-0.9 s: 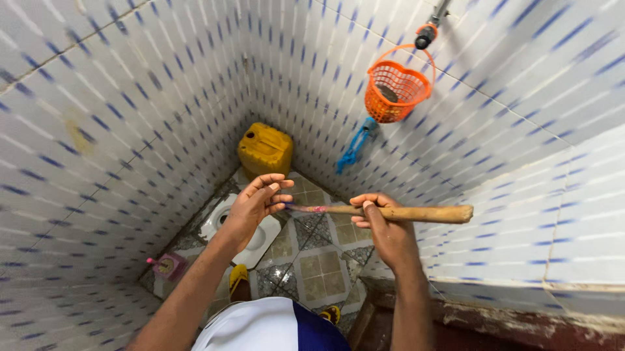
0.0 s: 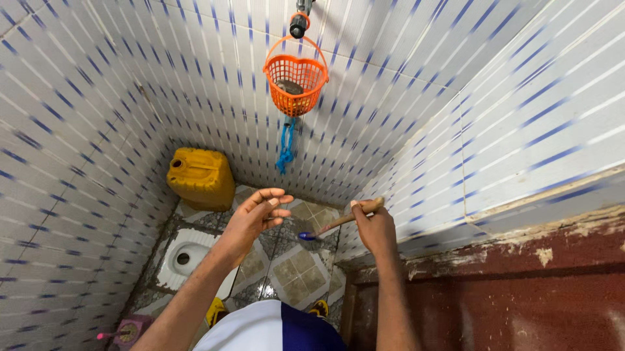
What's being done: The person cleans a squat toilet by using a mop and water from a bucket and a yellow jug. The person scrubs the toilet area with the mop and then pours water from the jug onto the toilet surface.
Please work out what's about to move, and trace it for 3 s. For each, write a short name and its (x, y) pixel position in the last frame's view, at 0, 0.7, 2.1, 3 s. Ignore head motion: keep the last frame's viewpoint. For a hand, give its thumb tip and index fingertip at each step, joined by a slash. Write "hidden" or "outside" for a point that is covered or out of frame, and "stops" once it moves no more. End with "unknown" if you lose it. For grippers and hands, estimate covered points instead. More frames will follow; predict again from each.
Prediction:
wooden-handled mop with blue head: (342, 220) (329, 222) (324, 216) (310, 216)
left hand: (273, 200)/(283, 194) (272, 199)/(281, 194) (265, 200)/(274, 194) (256, 200)/(265, 194)
right hand: (357, 204)/(356, 205) (352, 192)/(348, 196) (358, 186)/(353, 196) (342, 179)/(329, 179)

